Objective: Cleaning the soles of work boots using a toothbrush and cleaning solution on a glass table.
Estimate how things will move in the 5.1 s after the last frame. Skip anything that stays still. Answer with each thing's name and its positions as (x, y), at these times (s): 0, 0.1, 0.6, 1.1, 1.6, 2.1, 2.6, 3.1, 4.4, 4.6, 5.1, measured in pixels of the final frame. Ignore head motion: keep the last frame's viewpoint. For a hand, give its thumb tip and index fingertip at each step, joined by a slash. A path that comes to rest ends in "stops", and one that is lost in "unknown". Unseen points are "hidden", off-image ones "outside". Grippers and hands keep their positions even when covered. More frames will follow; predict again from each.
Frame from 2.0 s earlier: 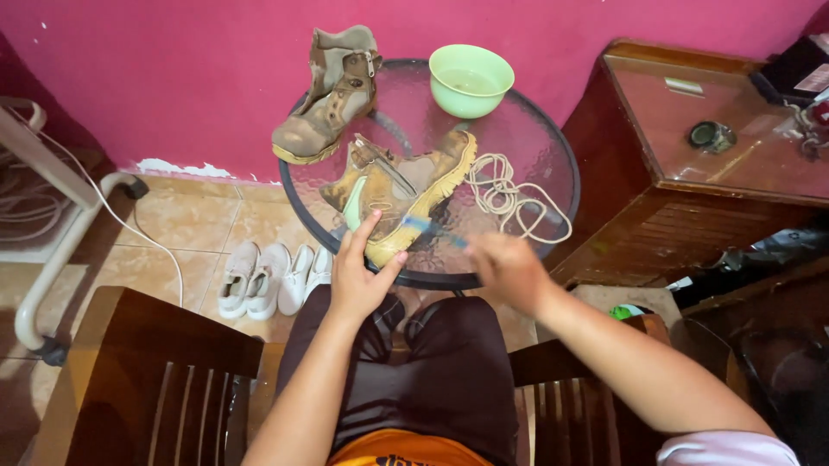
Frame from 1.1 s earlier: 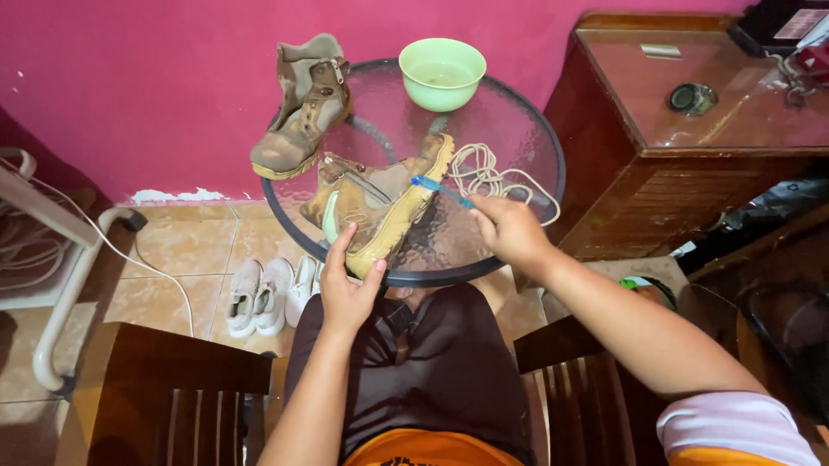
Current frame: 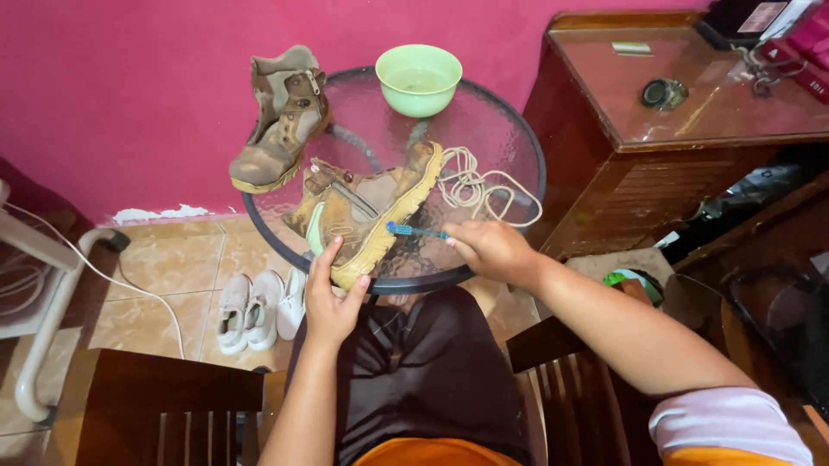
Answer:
blue toothbrush: (427, 233) (444, 201) (414, 244) (438, 209) (455, 208) (474, 180) (450, 214) (477, 182) (434, 214) (473, 181) (454, 202)
left hand: (366, 276)/(337, 238) (366, 276)/(337, 237) (363, 275)/(335, 238) (366, 280)/(336, 241) (358, 281)/(330, 242) (353, 282)/(332, 237) (350, 257)/(325, 215) (355, 268)/(329, 221) (354, 264)/(324, 218) stops
right hand: (450, 244)/(440, 232) (465, 217)/(462, 208) (434, 260)/(430, 250) (461, 223)/(461, 217) (481, 224)/(471, 210) (493, 202)/(486, 192) (468, 230)/(463, 219) (491, 204)/(485, 192) (454, 232)/(450, 216) (487, 203)/(485, 191) (474, 220)/(469, 206)

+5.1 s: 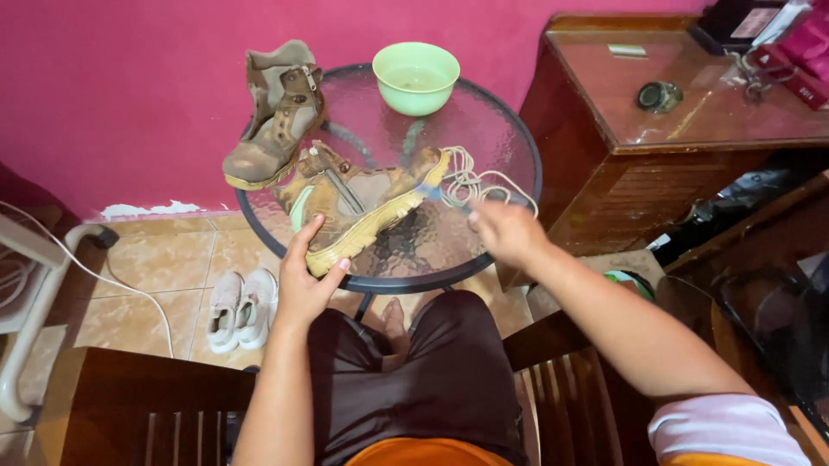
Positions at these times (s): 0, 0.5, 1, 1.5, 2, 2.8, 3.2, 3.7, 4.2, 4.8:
brown work boot with tan sole: (356, 202) (368, 191) (378, 188) (366, 191) (353, 195) (356, 185) (343, 195) (386, 177) (409, 206) (404, 213)
blue toothbrush: (452, 202) (472, 189) (471, 200) (457, 209) (474, 181) (452, 208) (458, 189) (494, 180) (500, 251) (526, 231)
left hand: (347, 262)/(319, 215) (327, 248)/(323, 193) (402, 232)/(393, 177) (423, 218)/(417, 184) (418, 207)/(405, 179) (414, 212)/(405, 179) (400, 235)/(393, 200) (429, 227)/(421, 189) (470, 276)/(476, 242) (480, 274)/(485, 230)
right hand: (472, 221)/(467, 206) (493, 205)/(485, 193) (490, 213)/(481, 201) (478, 222)/(469, 210) (489, 202)/(483, 190) (471, 225)/(464, 213) (478, 213)/(468, 202) (507, 207)/(497, 217) (509, 270)/(494, 263) (534, 260)/(519, 261)

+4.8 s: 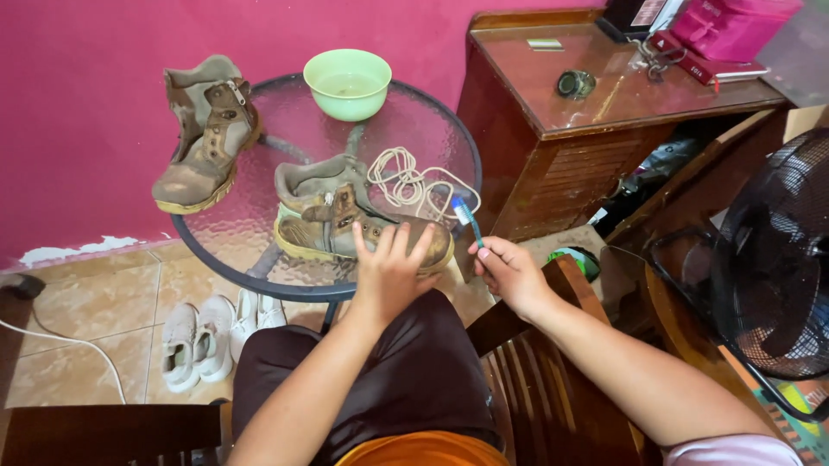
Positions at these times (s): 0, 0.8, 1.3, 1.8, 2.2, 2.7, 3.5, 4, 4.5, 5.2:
brown work boot with tan sole: (352, 220) (334, 228) (308, 241) (262, 252) (260, 238) (256, 209) (246, 238) (246, 233) (289, 212) (313, 218)
blue toothbrush: (471, 224) (457, 233) (412, 253) (357, 286) (357, 235) (343, 228) (373, 76) (375, 68) (361, 232) (361, 262)
left hand: (434, 270)/(432, 227) (421, 282)/(394, 234) (386, 307)/(348, 253) (338, 321)/(276, 263) (270, 318)/(233, 259) (295, 286)/(250, 254) (265, 324)/(231, 292) (278, 310)/(234, 282) (341, 279)/(300, 253) (334, 291)/(300, 264)
right hand: (482, 250)/(469, 253) (470, 254)/(460, 251) (418, 274)/(414, 255) (365, 300)/(351, 301) (372, 259)/(364, 264) (357, 247)/(359, 252) (394, 67)/(393, 74) (398, 73)/(399, 75) (389, 249)/(376, 244) (397, 264)/(386, 254)

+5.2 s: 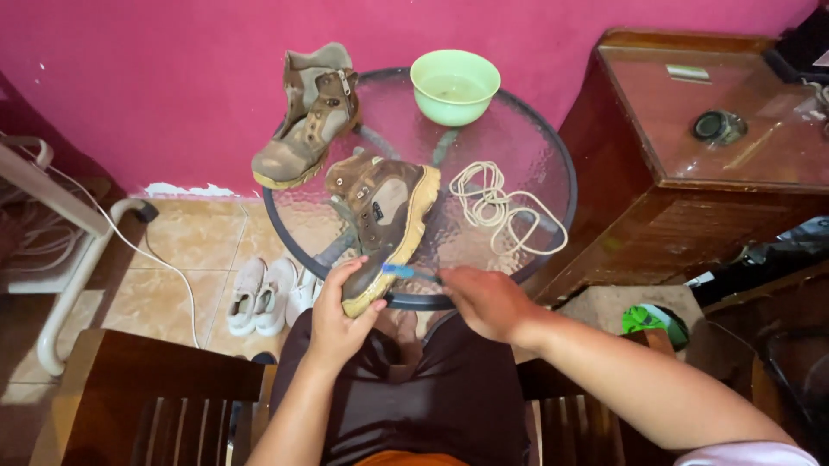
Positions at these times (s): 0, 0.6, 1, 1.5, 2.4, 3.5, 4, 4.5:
brown work boot with tan sole: (383, 223) (388, 225) (389, 229) (390, 228) (393, 229) (400, 239) (398, 237) (401, 245)
blue toothbrush: (420, 274) (434, 246) (452, 230) (454, 225) (432, 239) (423, 239) (421, 232) (411, 260)
left hand: (387, 301)/(360, 266) (369, 309)/(354, 268) (355, 306)/(344, 267) (358, 309)/(347, 266) (340, 270)/(334, 238) (347, 278)/(344, 246) (340, 282)/(338, 249) (344, 293)/(343, 260)
right hand: (456, 285)/(447, 272) (461, 280)/(453, 275) (470, 251)/(468, 243) (474, 245)/(466, 232) (453, 267)/(447, 252) (452, 261)/(441, 246) (449, 283)/(439, 270) (439, 282)/(431, 269)

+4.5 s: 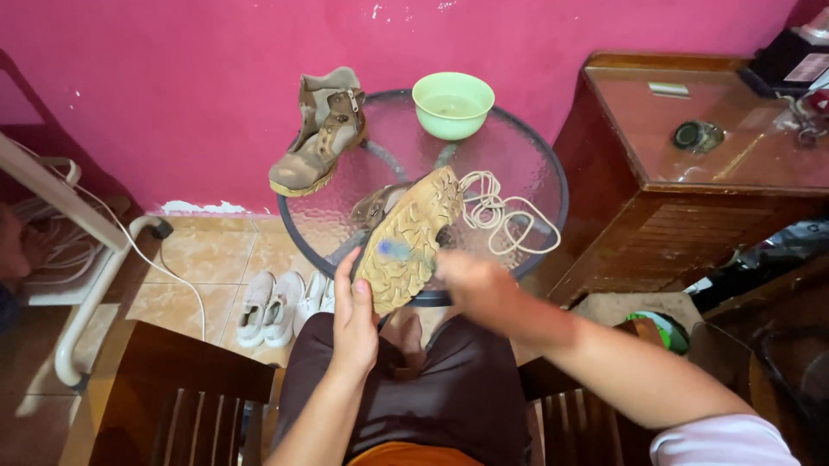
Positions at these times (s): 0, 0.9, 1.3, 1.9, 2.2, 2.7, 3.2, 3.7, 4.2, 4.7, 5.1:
brown work boot with tan sole: (405, 238) (391, 237) (388, 232) (386, 228) (387, 240) (390, 250) (379, 250) (394, 263) (379, 239) (376, 225) (390, 232)
blue toothbrush: (414, 255) (415, 258) (409, 263) (403, 291) (418, 278) (431, 250) (510, 163) (480, 83) (479, 79) (443, 197) (450, 181)
left hand: (354, 280)/(353, 253) (326, 282)/(330, 255) (324, 276)/(328, 250) (322, 276)/(324, 249) (313, 286)/(321, 258) (316, 299)/(322, 269) (306, 298)/(314, 271) (329, 327)/(337, 301) (316, 278)/(321, 261) (309, 263)/(323, 250) (328, 274)/(336, 256)
right hand: (440, 275)/(433, 264) (450, 278)/(450, 281) (444, 289)/(437, 279) (439, 304)/(427, 287) (444, 289)/(434, 279) (455, 271)/(447, 260) (520, 186)/(514, 189) (507, 82)/(501, 90) (493, 87)/(505, 102) (467, 211)/(477, 228) (476, 204)/(473, 212)

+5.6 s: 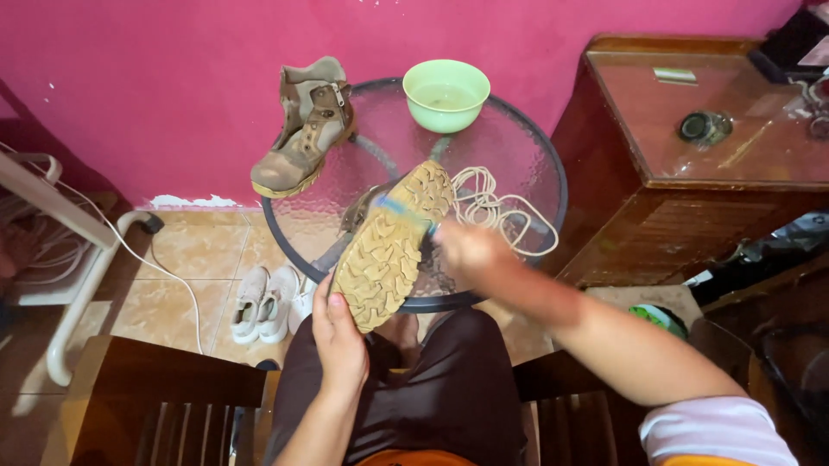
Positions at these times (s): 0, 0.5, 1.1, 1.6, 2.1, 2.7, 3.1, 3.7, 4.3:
brown work boot with tan sole: (387, 246) (391, 254) (364, 239) (362, 232) (360, 236) (359, 227) (354, 253) (372, 265) (368, 265)
blue toothbrush: (414, 216) (437, 197) (416, 229) (416, 227) (411, 239) (395, 266) (433, 222) (439, 209) (427, 224)
left hand: (334, 295)/(333, 275) (352, 303)/(348, 284) (291, 299)/(315, 276) (289, 298)/(313, 272) (285, 302)/(310, 275) (285, 292)/(316, 273) (270, 316)/(292, 284) (288, 320)/(309, 291) (300, 332)/(313, 305)
right hand: (441, 232)/(446, 260) (462, 214)/(469, 212) (445, 241)/(442, 245) (440, 243)/(438, 229) (438, 242)/(440, 258) (422, 282)/(421, 282) (465, 236)/(462, 225) (474, 222)/(469, 212) (474, 231)/(468, 243)

